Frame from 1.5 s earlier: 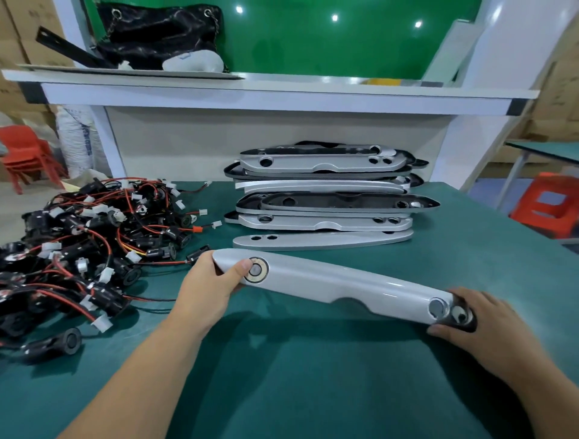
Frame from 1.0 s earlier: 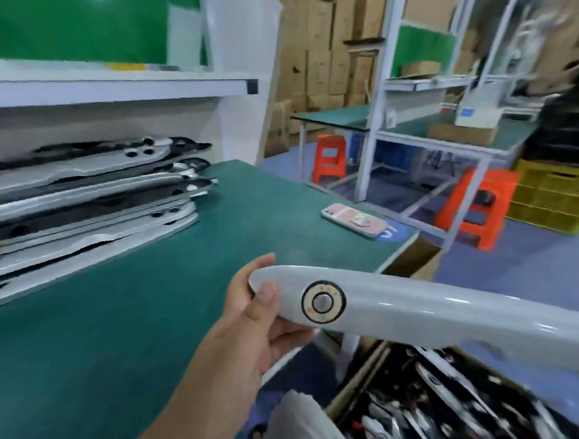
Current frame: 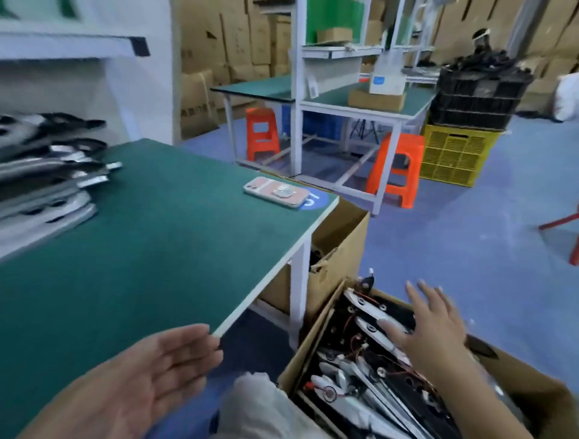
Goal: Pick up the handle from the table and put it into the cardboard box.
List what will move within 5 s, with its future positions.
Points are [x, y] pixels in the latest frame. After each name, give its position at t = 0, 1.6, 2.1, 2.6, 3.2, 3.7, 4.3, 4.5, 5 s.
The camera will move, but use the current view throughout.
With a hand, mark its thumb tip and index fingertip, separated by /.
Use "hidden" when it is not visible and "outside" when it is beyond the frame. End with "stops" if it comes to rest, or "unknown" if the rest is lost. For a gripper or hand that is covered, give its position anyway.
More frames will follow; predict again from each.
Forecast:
left hand: [173, 339]/[206, 343] outside outside outside outside unknown
right hand: [377, 315]/[405, 278] outside outside outside outside outside outside outside outside

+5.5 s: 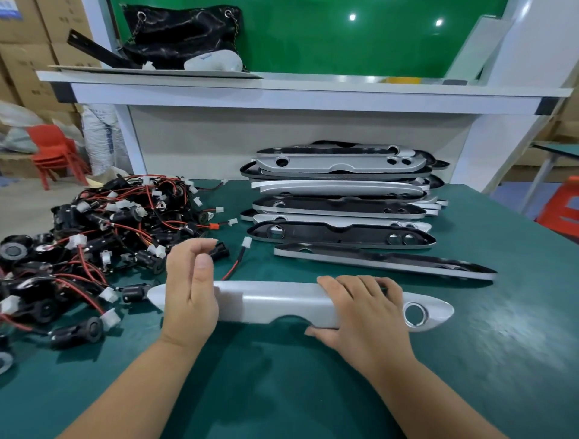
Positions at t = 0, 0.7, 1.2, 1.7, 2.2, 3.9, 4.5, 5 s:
silver handle: [299, 302] [326, 285] [363, 285] [364, 289] [372, 297] [349, 290] hidden hidden
round black socket with wires: [211, 264] [229, 256] [269, 259] [268, 267] [276, 275] [259, 273] hidden hidden
left hand: [199, 252]/[213, 239] [221, 258]/[201, 236] [258, 257]/[235, 237] [256, 254]/[235, 244] [267, 260]/[250, 250] [247, 258]/[235, 250] unknown
right hand: [304, 337]/[323, 286] [317, 312]/[337, 263] [262, 268]/[264, 243] [260, 284]/[272, 255] [276, 274]/[295, 257] [427, 332]/[448, 290] unknown

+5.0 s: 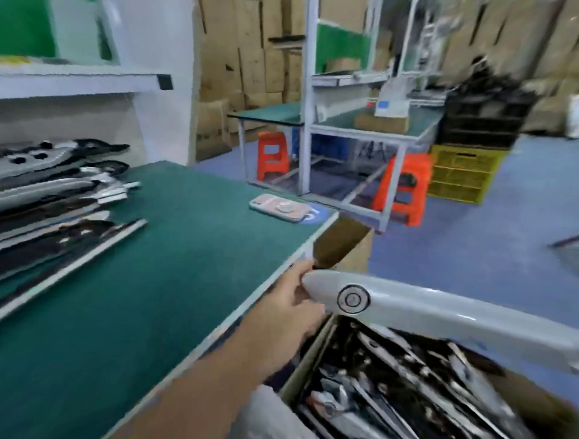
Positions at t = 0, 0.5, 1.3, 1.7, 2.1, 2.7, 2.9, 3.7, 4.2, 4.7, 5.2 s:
silver handle: [59, 272] [59, 272] [59, 272] [10, 300] outside outside [6, 271] outside outside outside outside

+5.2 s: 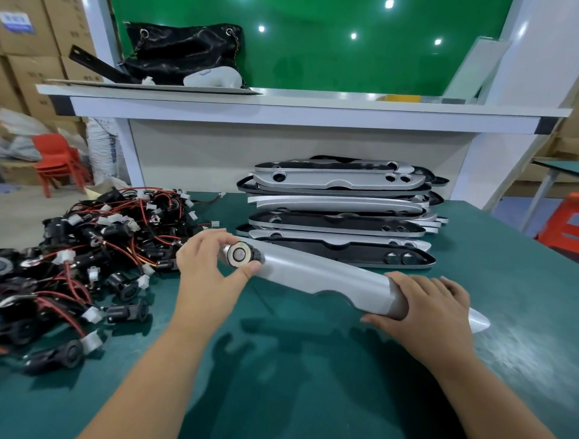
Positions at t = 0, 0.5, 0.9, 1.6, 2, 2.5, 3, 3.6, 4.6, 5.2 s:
silver handle: [348, 282] [346, 280] [341, 279] [347, 283] [351, 287] [367, 303] [367, 303] [369, 305] [348, 303] [407, 329]
round black socket with wires: [241, 254] [245, 255] [250, 250] [258, 250] [258, 256] [271, 271] [270, 272] [274, 276] [258, 284] [285, 293]
left hand: [255, 261]/[242, 240] [250, 265]/[260, 239] [240, 249]/[234, 229] [250, 248]/[233, 223] [247, 254]/[236, 230] [265, 262]/[250, 255] [261, 261]/[242, 267] [262, 264]/[243, 267] [247, 285]/[235, 276] [263, 292]/[264, 272]
right hand: [362, 312]/[387, 284] [366, 311]/[391, 280] [368, 321]/[385, 282] [253, 260]/[256, 235] [256, 268]/[262, 231] [263, 280]/[290, 266] [262, 277]/[291, 268] [258, 284]/[293, 274] [422, 350]/[449, 305] [540, 416]/[547, 344]

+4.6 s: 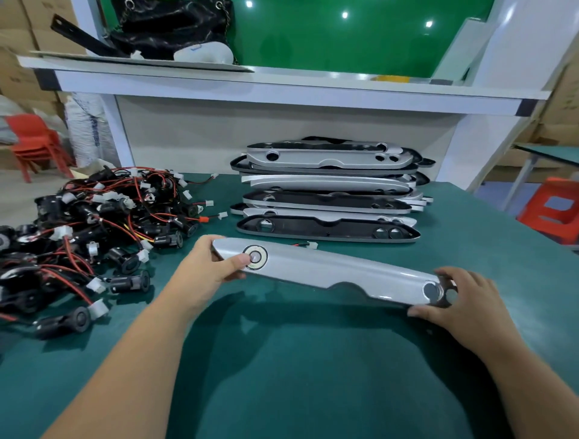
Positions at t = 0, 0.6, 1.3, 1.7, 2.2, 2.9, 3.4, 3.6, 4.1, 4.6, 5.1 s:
silver handle: [339, 272] [391, 287] hidden outside hidden hidden hidden hidden hidden hidden hidden
silver handle: [328, 229] [328, 229] [328, 229] [328, 229] [328, 229] [332, 227] [338, 257] [338, 292] [376, 281] [377, 287] [376, 291]
round black socket with wires: [254, 257] [282, 260] outside outside hidden hidden hidden hidden hidden hidden hidden
round black socket with wires: [129, 283] [129, 283] [129, 283] [129, 283] [129, 283] [129, 283] [129, 283] [129, 283] [114, 235] [87, 144] [201, 223]
left hand: [245, 256]/[234, 248] [263, 254]/[265, 236] outside outside [469, 347]/[502, 337] [230, 268]/[237, 257] [228, 244]/[195, 216] [227, 247]/[221, 234] [149, 290]/[160, 259] [40, 108]/[72, 110] [183, 209]/[190, 207]
right hand: [406, 312]/[431, 272] [503, 359]/[513, 298] unknown

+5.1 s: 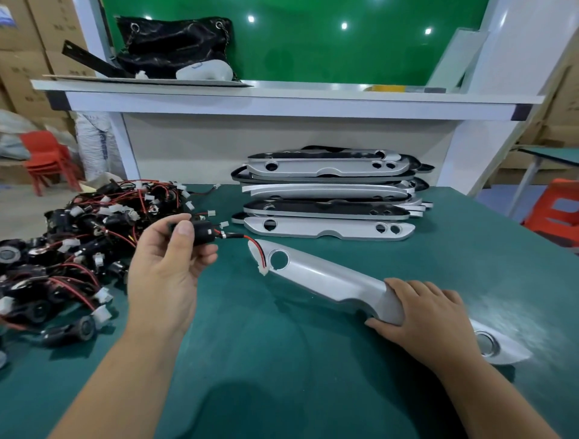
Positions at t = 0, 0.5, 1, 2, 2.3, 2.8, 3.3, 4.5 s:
silver handle: [371, 296] [364, 291] [350, 282] [353, 290] [356, 289] [360, 293] [361, 293] [367, 293]
round black socket with wires: [196, 233] [215, 233] [257, 256] [268, 269] [269, 271] [272, 278] [273, 279] [282, 282]
left hand: [182, 220]/[188, 218] [212, 225]/[211, 220] [260, 246]/[235, 208] [262, 268]/[253, 243] [266, 268]/[253, 247] [266, 275]/[256, 260] [271, 274]/[258, 261] [268, 268]/[267, 266]
right hand: [364, 314]/[382, 277] [360, 317]/[378, 278] [362, 312]/[382, 276] [273, 282]/[268, 253] [279, 276]/[289, 242] [273, 278]/[303, 270] [270, 285]/[304, 272] [277, 292]/[305, 275]

